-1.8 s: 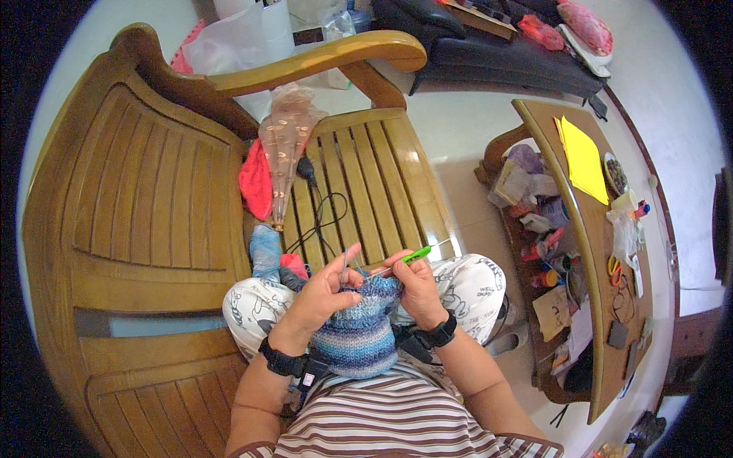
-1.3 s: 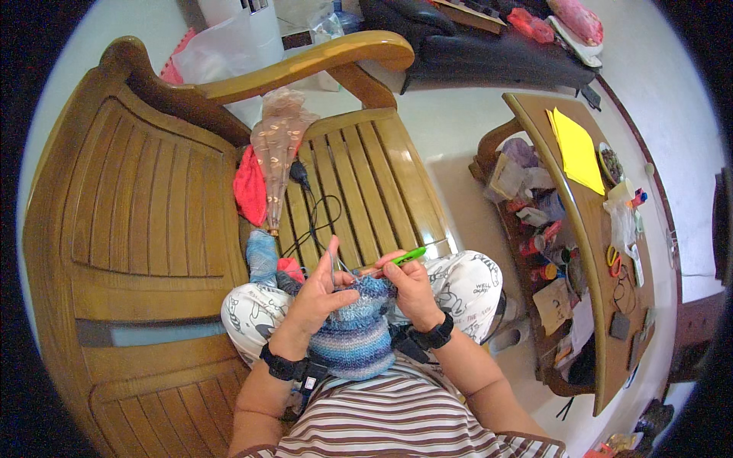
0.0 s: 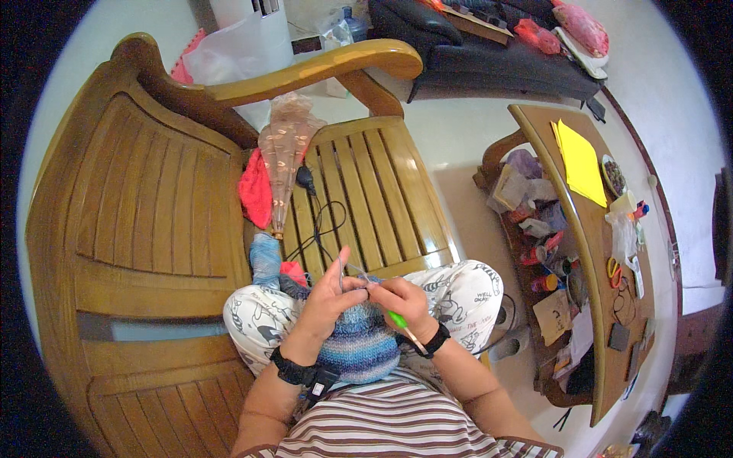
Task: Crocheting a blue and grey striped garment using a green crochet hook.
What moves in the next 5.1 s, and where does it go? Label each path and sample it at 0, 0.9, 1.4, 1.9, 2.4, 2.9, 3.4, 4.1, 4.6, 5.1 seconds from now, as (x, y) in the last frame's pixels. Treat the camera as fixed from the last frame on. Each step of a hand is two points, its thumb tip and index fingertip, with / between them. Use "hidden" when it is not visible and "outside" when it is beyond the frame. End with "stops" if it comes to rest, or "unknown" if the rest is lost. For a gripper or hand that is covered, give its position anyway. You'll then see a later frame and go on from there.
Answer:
green crochet hook: (396, 318) (428, 290) (394, 308) (431, 279) (405, 307) (424, 264) (416, 303) (425, 300) (414, 280) (392, 314)
left hand: (364, 294)/(342, 250) (359, 302)/(363, 263) (367, 293)/(349, 252) (360, 298)/(361, 260) (368, 296)/(349, 251) (367, 304)/(359, 257) (361, 298)/(350, 251) (364, 307)/(362, 266) (358, 301)/(357, 295) (367, 295)/(351, 248)
right hand: (375, 300)/(368, 290) (400, 296)/(395, 291) (376, 291)/(372, 278) (405, 286)/(400, 280) (380, 288)/(375, 277) (400, 278)/(394, 279) (390, 302)/(380, 292) (395, 301)/(392, 293) (388, 287)/(380, 286) (382, 298)/(374, 290)

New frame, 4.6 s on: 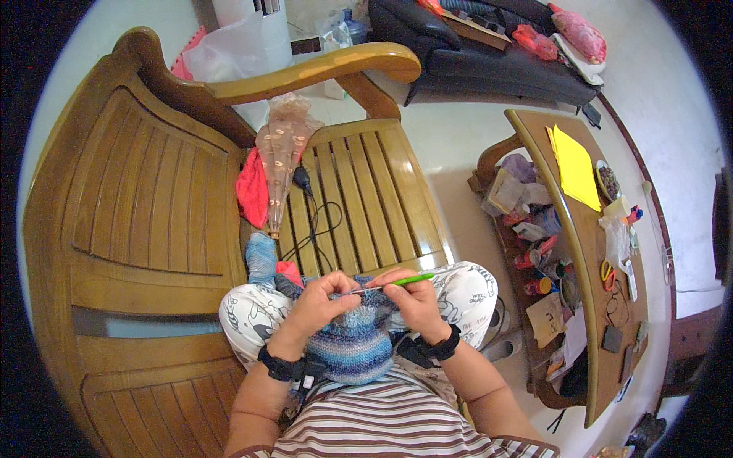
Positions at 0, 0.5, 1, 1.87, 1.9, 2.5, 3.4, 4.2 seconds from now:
green crochet hook: (411, 279) (389, 313) (420, 279) (396, 302) (393, 302) (423, 268) (424, 281) (408, 278)
left hand: (355, 300)/(354, 295) (365, 294)/(348, 248) (364, 298)/(351, 251) (367, 293)/(342, 247) (367, 293)/(341, 247) (357, 308)/(367, 268) (356, 300)/(357, 265) (331, 273)/(347, 287)
right hand: (386, 287)/(378, 285) (379, 297)/(372, 289) (393, 286)/(387, 281) (376, 293)/(374, 282) (377, 294)/(373, 282) (411, 273)/(398, 272) (401, 286)/(396, 282) (382, 285)/(377, 276)

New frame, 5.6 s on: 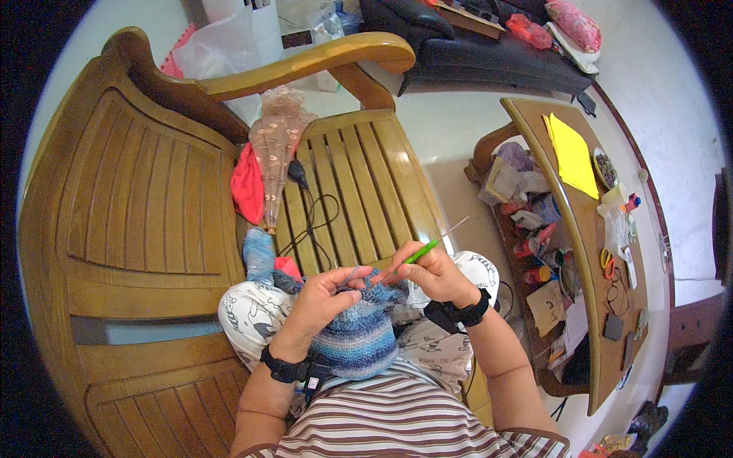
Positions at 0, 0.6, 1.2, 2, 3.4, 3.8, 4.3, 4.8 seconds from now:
green crochet hook: (421, 252) (408, 301) (407, 317) (421, 261) (435, 256) (429, 253) (425, 259) (415, 260)
left hand: (359, 298)/(367, 270) (358, 291)/(361, 266) (359, 290)/(357, 259) (361, 304)/(364, 288) (231, 207)/(227, 192) (364, 266)/(387, 243) (372, 285)/(384, 276) (356, 289)/(361, 294)
right hand: (401, 267)/(394, 269) (387, 303)/(383, 293) (379, 303)/(377, 290) (404, 274)/(395, 278) (422, 263)/(414, 269) (414, 260)/(404, 265) (411, 268)/(401, 272) (398, 272)/(387, 275)

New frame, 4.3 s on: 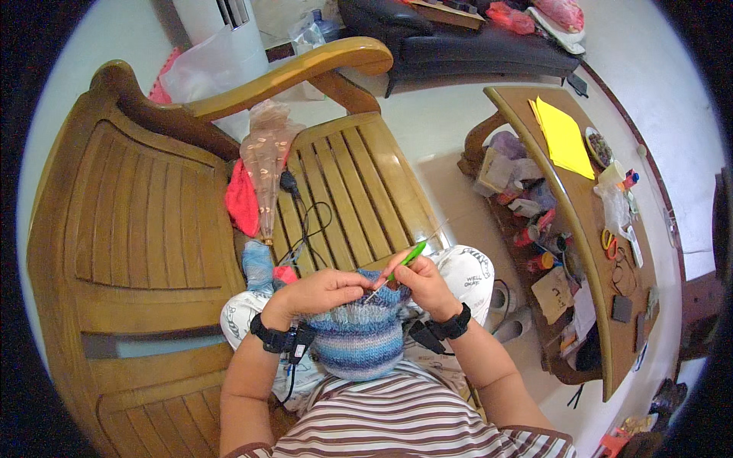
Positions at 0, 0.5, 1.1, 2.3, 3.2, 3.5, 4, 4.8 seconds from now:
green crochet hook: (410, 256) (400, 258) (392, 250) (407, 299) (408, 258) (381, 306) (417, 268) (397, 257)
left hand: (360, 286)/(373, 276) (347, 291)/(353, 295) (317, 258)/(335, 224) (357, 295)/(335, 246) (358, 295)/(357, 257) (351, 287)/(331, 249) (348, 293)/(342, 255) (355, 297)/(351, 259)
right hand: (396, 266)/(388, 271) (384, 271)/(373, 275) (375, 262)/(367, 267) (372, 301)/(369, 289) (397, 262)/(383, 265) (364, 289)/(361, 277) (394, 275)/(386, 273) (379, 267)/(372, 264)

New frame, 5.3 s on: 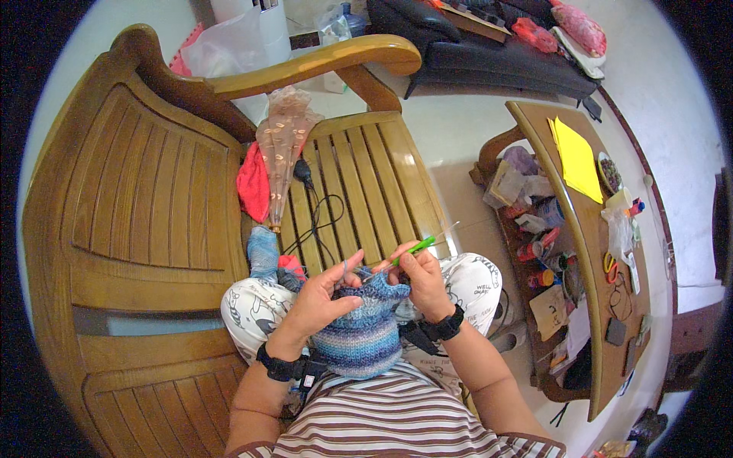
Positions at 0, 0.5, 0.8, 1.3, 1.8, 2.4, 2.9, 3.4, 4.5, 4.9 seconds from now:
green crochet hook: (417, 247) (404, 241) (402, 241) (401, 243) (396, 242) (400, 240) (421, 251) (422, 281) (424, 311) (431, 253)
right hand: (402, 253)/(392, 256) (394, 246)/(384, 252) (390, 247)/(381, 253) (381, 253)/(373, 253) (379, 250)/(369, 254) (384, 249)/(375, 252) (400, 265)/(391, 267) (399, 291)/(395, 285) (393, 303)/(392, 294) (413, 261)/(405, 261)

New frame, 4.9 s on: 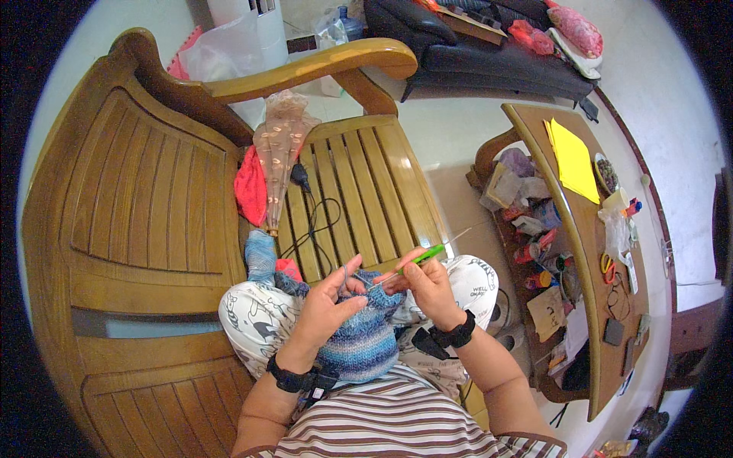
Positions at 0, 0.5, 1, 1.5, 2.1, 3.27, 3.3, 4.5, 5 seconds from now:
green crochet hook: (426, 255) (417, 287) (425, 265) (413, 314) (405, 326) (418, 268) (417, 266) (412, 272) (460, 261)
blue and grey striped crochet garment: (361, 333) (359, 334) (360, 333) (362, 337) (360, 337) (355, 330) (355, 330) (357, 332) (378, 323)
left hand: (363, 302)/(357, 261) (363, 299)/(354, 259) (363, 298)/(357, 255) (360, 295)/(352, 253) (365, 297)/(363, 262) (324, 268)/(342, 280) (326, 269)/(348, 275) (366, 296)/(369, 281) (238, 235)/(240, 237)
right hand: (408, 264)/(400, 264) (397, 287)/(390, 287) (402, 279)/(396, 277) (389, 310)/(384, 300) (376, 310)/(374, 302) (397, 275)/(389, 274) (396, 275)/(388, 274) (393, 275)/(384, 273) (447, 267)/(439, 274)

